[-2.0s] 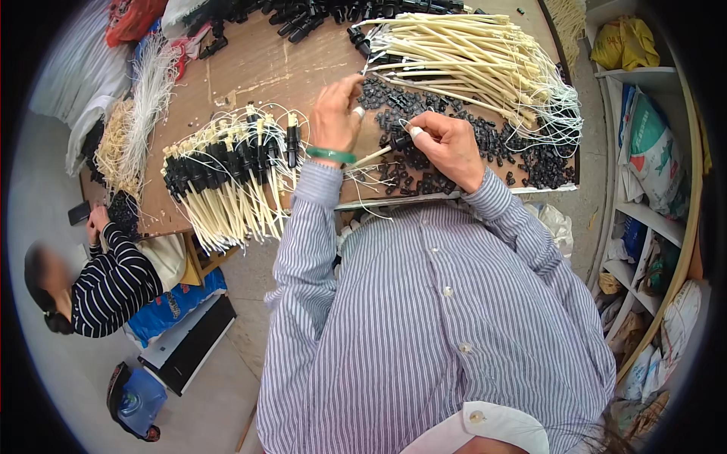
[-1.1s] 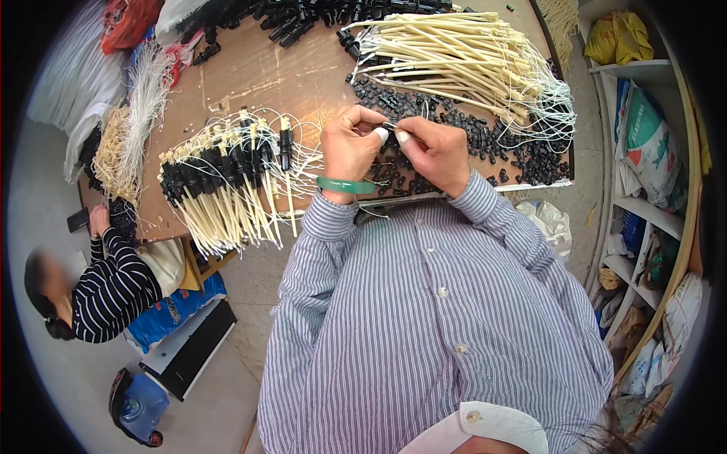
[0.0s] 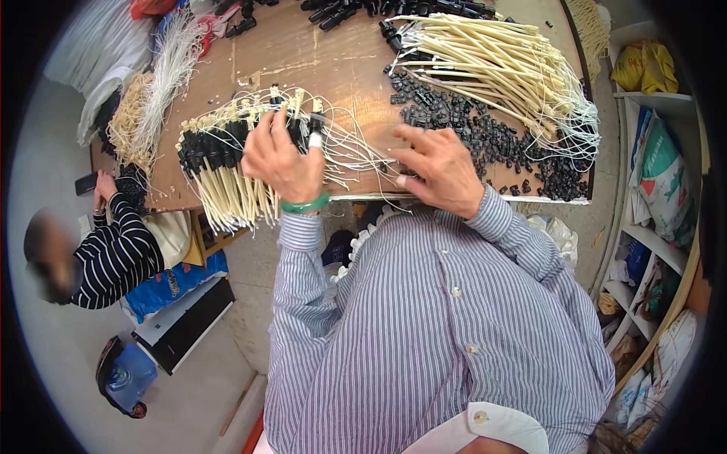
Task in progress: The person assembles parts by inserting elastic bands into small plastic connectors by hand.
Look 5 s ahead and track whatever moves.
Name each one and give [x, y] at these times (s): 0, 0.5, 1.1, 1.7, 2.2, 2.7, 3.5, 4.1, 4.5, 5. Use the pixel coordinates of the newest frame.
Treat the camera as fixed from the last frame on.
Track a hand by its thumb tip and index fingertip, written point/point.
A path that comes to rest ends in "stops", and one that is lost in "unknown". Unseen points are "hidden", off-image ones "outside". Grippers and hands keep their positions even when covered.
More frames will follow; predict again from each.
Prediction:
cream plastic rod with white string: hidden [456, 101] [440, 110] [425, 94] [424, 97] [433, 121] [426, 116] [466, 131] [471, 133] [401, 154]
black plastic sleeve connector: hidden [381, 46] [371, 91] [408, 112] [400, 119] [406, 129] [400, 127] [410, 142] [410, 136] [420, 147]
left hand: [304, 134]/[284, 109] [378, 54]/[376, 49] [366, 91]/[380, 73] [423, 122]/[425, 111] [411, 136]/[417, 113] [399, 138]/[415, 117] [396, 137]/[408, 114] [409, 152]/[434, 124] [412, 140]/[417, 124] [400, 122]/[406, 110]
right hand: [401, 173]/[401, 154] [493, 111]/[496, 111] [468, 127]/[464, 118] [425, 139]/[431, 125] [441, 139]/[436, 128] [441, 133]/[437, 126] [444, 134]/[441, 127] [429, 150]/[431, 141] [432, 142]/[436, 137] [435, 139]/[433, 137]

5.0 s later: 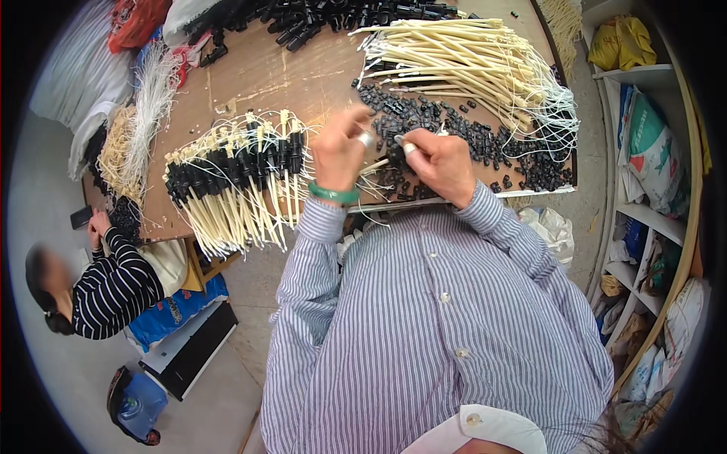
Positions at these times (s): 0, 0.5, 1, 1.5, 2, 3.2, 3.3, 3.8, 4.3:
cream plastic rod with white string: [376, 166] [383, 156] [440, 124] hidden hidden [288, 165] stops
black plastic sleeve connector: [396, 155] [402, 144] [394, 136] [393, 144] [392, 143] [295, 153] stops
cream plastic rod with white string: hidden hidden hidden hidden hidden [432, 82] [431, 90] [404, 120] [398, 133]
black plastic sleeve connector: hidden hidden hidden hidden hidden [356, 75] [353, 86] [345, 114] [349, 122]
left hand: [373, 134]/[376, 121] [375, 127]/[378, 109] [385, 136]/[391, 125] [372, 131]/[378, 117] [385, 150]/[390, 132] [352, 90]/[351, 87] [349, 98]/[344, 96] [343, 117]/[346, 96] [345, 129]/[355, 114]
right hand: [409, 146]/[407, 144] [419, 130]/[415, 128] [409, 137]/[410, 132] [411, 144]/[401, 131] [414, 153]/[404, 134] [481, 96]/[481, 86] [475, 99]/[478, 92] [443, 131]/[432, 119] [435, 146]/[420, 130]

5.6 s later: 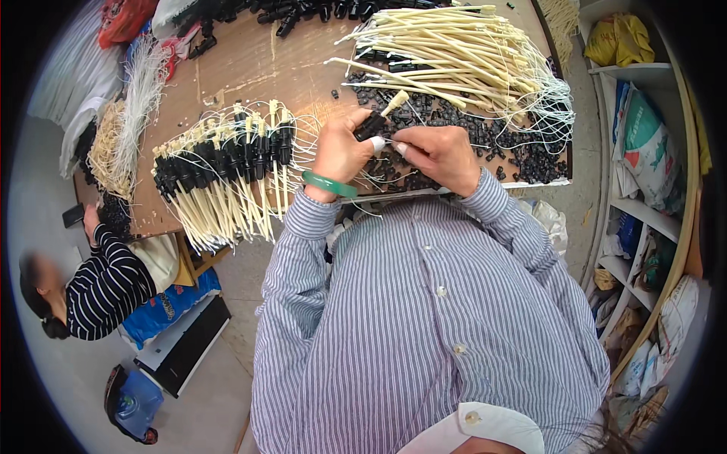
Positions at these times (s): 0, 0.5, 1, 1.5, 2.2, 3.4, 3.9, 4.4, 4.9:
cream plastic rod with white string: [391, 108] [393, 109] [395, 111] [382, 130] [364, 160] hidden hidden hidden hidden
black plastic sleeve connector: [369, 127] [380, 134] [374, 123] [387, 135] [384, 146] hidden hidden [390, 136] [380, 132]
left hand: [379, 140]/[380, 119] [366, 146]/[378, 119] [366, 135]/[375, 111] [372, 148]/[386, 120] [369, 122]/[366, 112] [378, 129]/[379, 118] [375, 126]/[376, 118] [389, 146]/[395, 122] [367, 148]/[373, 125]
right hand: [397, 145]/[397, 133] [398, 136]/[397, 131] [406, 140]/[404, 132] [405, 135]/[403, 131] [400, 139]/[394, 136] [406, 135]/[402, 124] [408, 142]/[402, 132] [413, 137]/[398, 112] [386, 144]/[387, 123]

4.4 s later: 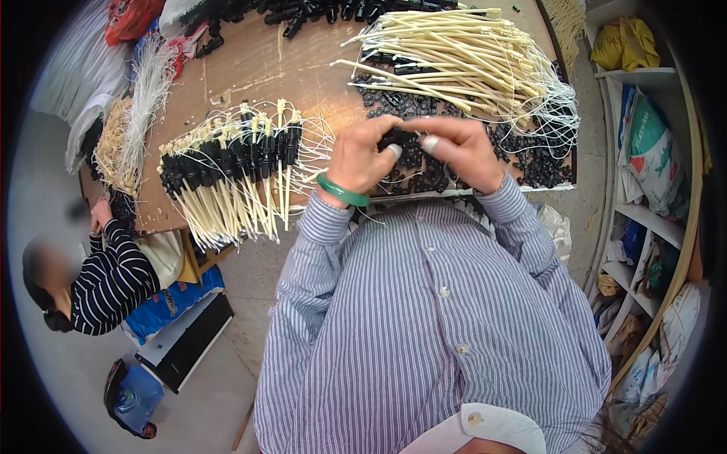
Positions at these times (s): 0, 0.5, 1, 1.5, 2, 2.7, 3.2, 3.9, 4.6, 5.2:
black plastic sleeve connector: [395, 138] [385, 134] hidden hidden hidden hidden [293, 140] [293, 140] [293, 140] hidden
cream plastic rod with white string: [407, 81] [407, 81] [407, 81] [404, 85] [407, 77] [412, 124] [391, 77] [425, 106] [448, 125] [373, 157]
black plastic sleeve connector: hidden hidden hidden [324, 48] [325, 62] [382, 117] [380, 104] [391, 123] [394, 144] [399, 148]
left hand: [395, 148]/[401, 124] [372, 149]/[379, 127] [317, 82]/[304, 51] [318, 63]/[335, 32] [329, 64]/[324, 53] [374, 121]/[389, 107] [394, 116]/[396, 105] [379, 133]/[390, 110] [388, 127]/[392, 119] [338, 106]/[345, 87]
right hand: [418, 139]/[403, 114] [392, 145]/[393, 125] [395, 142]/[389, 116] [438, 100]/[441, 95] [438, 101]/[438, 91] [432, 139]/[431, 126] [409, 134]/[412, 121] [415, 125]/[413, 119] [408, 140]/[404, 135] [413, 137]/[409, 136]

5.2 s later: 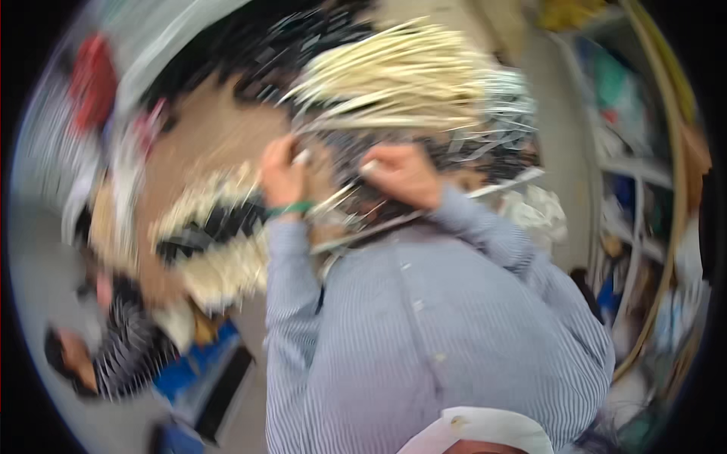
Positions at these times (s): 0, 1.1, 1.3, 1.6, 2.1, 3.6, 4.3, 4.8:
black plastic sleeve connector: [356, 184] hidden hidden hidden [372, 174] [268, 204] hidden hidden
cream plastic rod with white string: hidden hidden hidden hidden hidden hidden [371, 128] [350, 150]
black plastic sleeve connector: hidden hidden hidden hidden hidden hidden [279, 107] [313, 150]
left hand: [293, 159]/[295, 140] [335, 138]/[325, 109] [330, 144]/[326, 124] [315, 153]/[311, 149] [366, 185]/[371, 158] [267, 212]/[257, 199] [269, 115]/[275, 93] [310, 163]/[319, 140]
right hand: [365, 171]/[362, 169] [336, 145]/[347, 149] [341, 153]/[346, 151] [330, 163]/[339, 156] [398, 157]/[385, 157] [328, 162]/[314, 134] [410, 123]/[409, 119] [372, 155]/[366, 145]

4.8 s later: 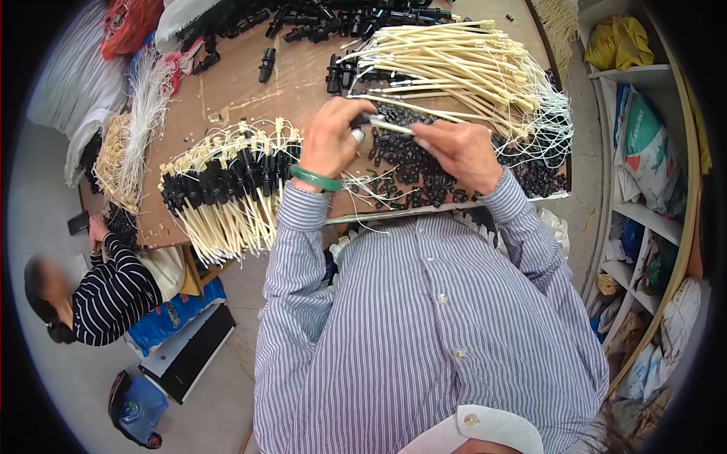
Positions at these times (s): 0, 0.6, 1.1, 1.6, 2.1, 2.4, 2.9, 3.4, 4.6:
cream plastic rod with white string: [400, 129] [355, 106] [387, 125] [392, 134] [398, 144] [398, 146] [400, 148] hidden [370, 184]
black plastic sleeve connector: [361, 119] [341, 124] [370, 138] [384, 147] [381, 152] [385, 152] [383, 153] [391, 159] [398, 174]
left hand: [354, 131]/[371, 111] [346, 136]/[342, 120] [363, 152]/[371, 127] [373, 157]/[386, 130] [366, 164]/[381, 133] [375, 164]/[388, 134] [371, 167]/[388, 135] [381, 169]/[395, 137] [342, 134]/[351, 120]
right hand: [421, 141]/[417, 129] [527, 120]/[519, 120] [405, 147]/[401, 140] [400, 154]/[398, 147] [409, 153]/[406, 146] [404, 155]/[404, 149] [411, 154]/[409, 148] [406, 160]/[401, 149] [410, 165]/[409, 162]

